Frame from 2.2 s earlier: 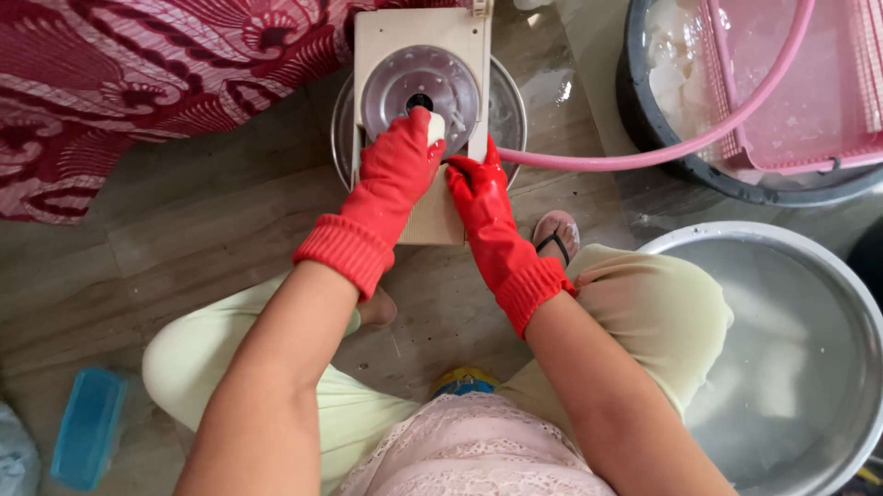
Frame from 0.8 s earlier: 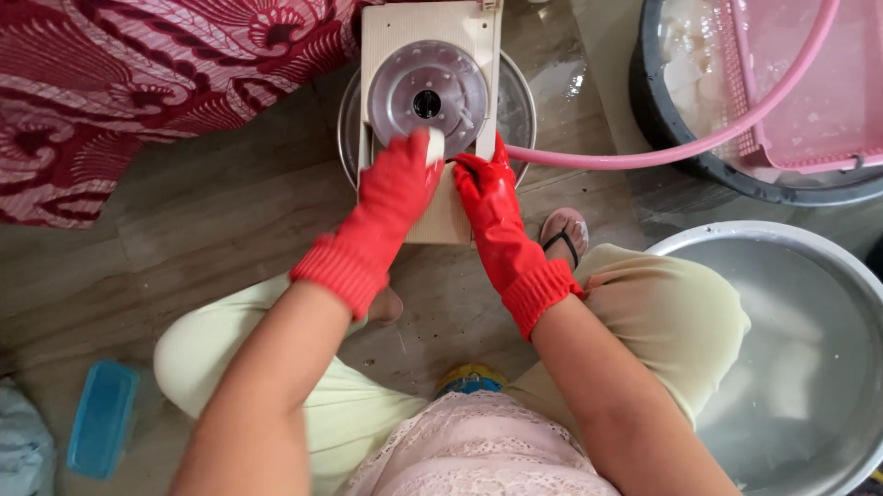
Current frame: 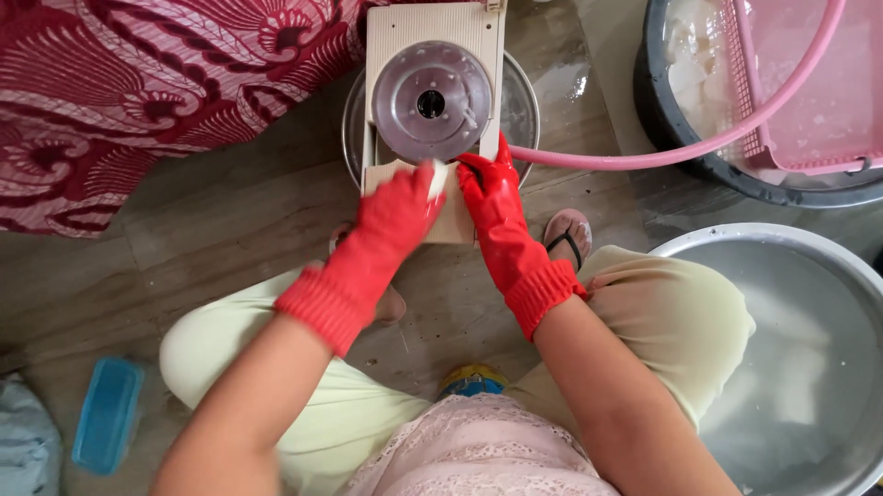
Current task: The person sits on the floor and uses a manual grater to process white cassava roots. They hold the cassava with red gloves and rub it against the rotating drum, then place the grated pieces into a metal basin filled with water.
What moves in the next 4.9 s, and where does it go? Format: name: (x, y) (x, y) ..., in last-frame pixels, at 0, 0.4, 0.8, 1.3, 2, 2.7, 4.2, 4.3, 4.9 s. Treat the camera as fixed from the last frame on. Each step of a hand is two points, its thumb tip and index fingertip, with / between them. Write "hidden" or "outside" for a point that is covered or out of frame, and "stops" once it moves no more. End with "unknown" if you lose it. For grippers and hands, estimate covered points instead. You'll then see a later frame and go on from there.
peeled white cassava piece: (436, 179) (442, 133) (442, 124) (438, 131) (435, 168) (431, 180) (429, 175) (436, 142) (416, 171)
left hand: (439, 194)/(428, 171) (450, 146)/(432, 133) (453, 138)/(433, 122) (449, 145)/(426, 133) (443, 179)/(424, 158) (437, 197)/(418, 173) (439, 195)/(413, 166) (444, 158)/(419, 135) (416, 168)/(400, 127)

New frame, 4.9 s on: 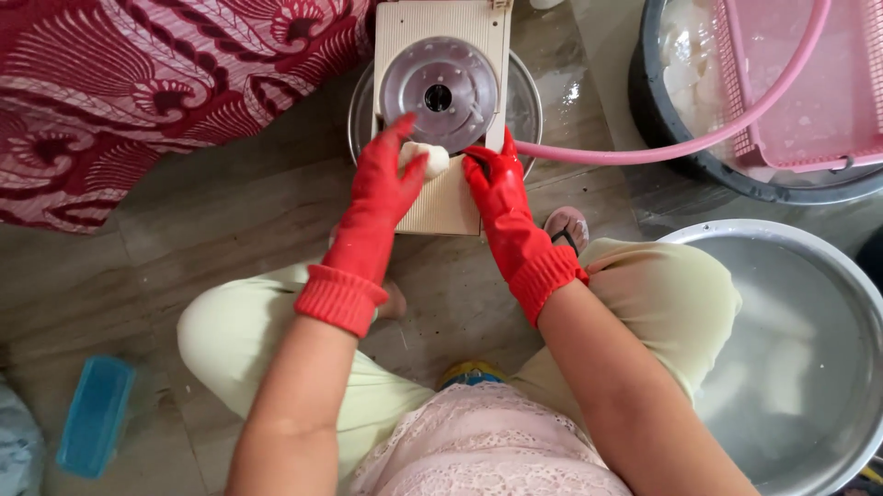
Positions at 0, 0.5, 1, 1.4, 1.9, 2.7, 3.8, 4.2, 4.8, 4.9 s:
peeled white cassava piece: (426, 160) (435, 162) (444, 164) (439, 130) (439, 138) (440, 128) (442, 130) (442, 131) hidden hidden
left hand: (426, 157)/(411, 116) (467, 165)/(456, 144) (468, 160)/(463, 132) (459, 119)/(453, 96) (462, 127)/(452, 100) (465, 118)/(453, 87) (460, 105)/(452, 72) (446, 94)/(442, 65) (461, 126)/(456, 95) (471, 167)/(469, 130)
right hand: (466, 158)/(472, 134) (466, 164)/(465, 152) stops

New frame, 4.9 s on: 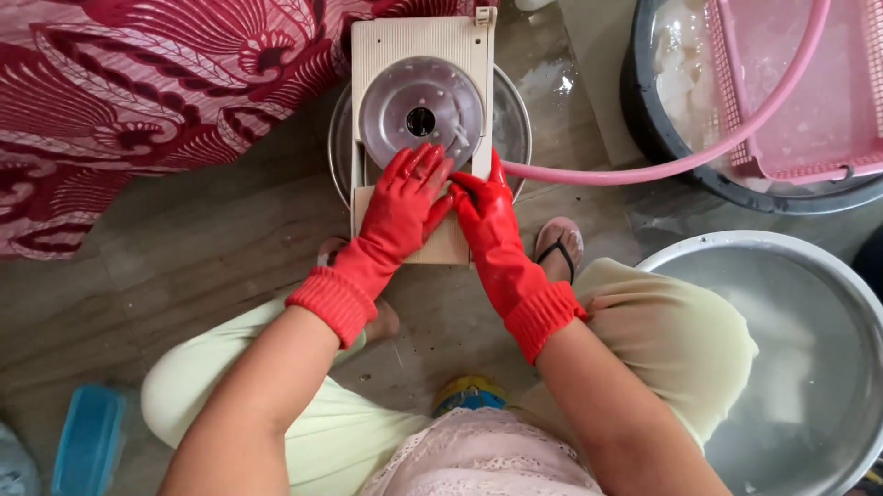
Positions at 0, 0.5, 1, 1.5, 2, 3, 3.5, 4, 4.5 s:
left hand: (458, 196)/(454, 159) (450, 188)/(446, 151) (449, 162)/(440, 122) (451, 148)/(443, 112) (438, 118)/(421, 77) (435, 112)/(409, 75) (432, 119)/(409, 83) stops

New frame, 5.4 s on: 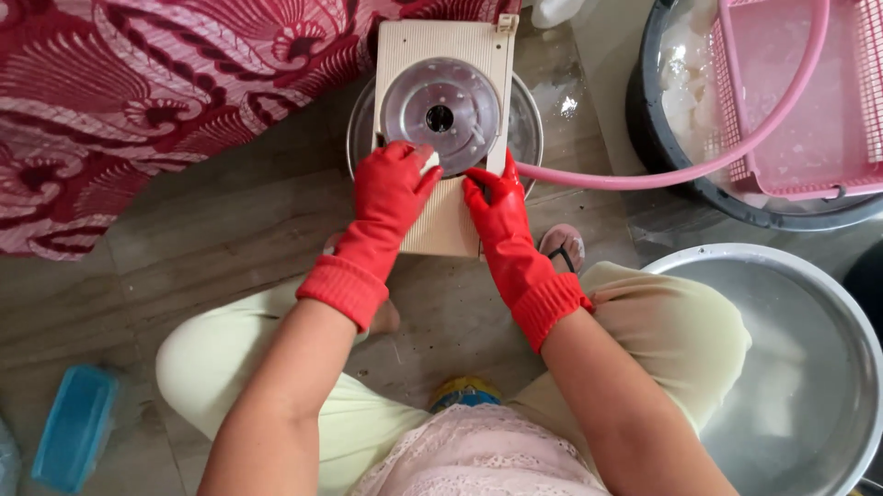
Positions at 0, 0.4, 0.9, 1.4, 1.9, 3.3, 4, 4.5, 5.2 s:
left hand: (442, 173)/(434, 149) (457, 175)/(454, 128) (451, 122)/(437, 82) (463, 173)/(456, 132) (463, 173)/(458, 132) (451, 166)/(428, 126) (452, 129)/(437, 89) (454, 129)/(438, 88) (462, 178)/(454, 132)
right hand: (466, 185)/(465, 171) (467, 186)/(466, 171) (466, 186)/(464, 171) (628, 108)/(611, 84) (601, 218)/(638, 189) (537, 186)/(536, 161) (462, 192)/(458, 178) stops

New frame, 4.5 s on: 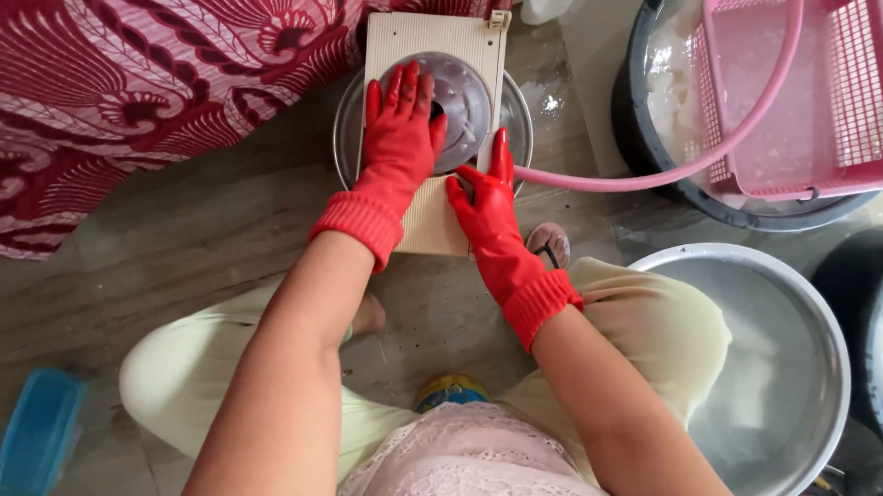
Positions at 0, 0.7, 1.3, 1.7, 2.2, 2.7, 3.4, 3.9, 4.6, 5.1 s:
peeled white cassava piece: hidden hidden hidden hidden hidden hidden (415, 180) (746, 288) hidden hidden
left hand: (445, 119)/(430, 76) (453, 169)/(446, 122) (424, 122)/(403, 81) (452, 127)/(434, 84) (451, 133)/(431, 93) (454, 213)/(446, 170) (433, 197)/(425, 167) (441, 168)/(424, 135) (430, 211)/(410, 171) (443, 209)/(424, 170)
right hand: (451, 180)/(443, 168) (450, 183)/(448, 163) (452, 179)/(447, 165) (455, 180)/(450, 178) (451, 185)/(449, 167) (452, 186)/(455, 166) (468, 174)/(467, 168) (718, 273)/(742, 252) (624, 375)/(639, 393) (608, 361)/(610, 381)

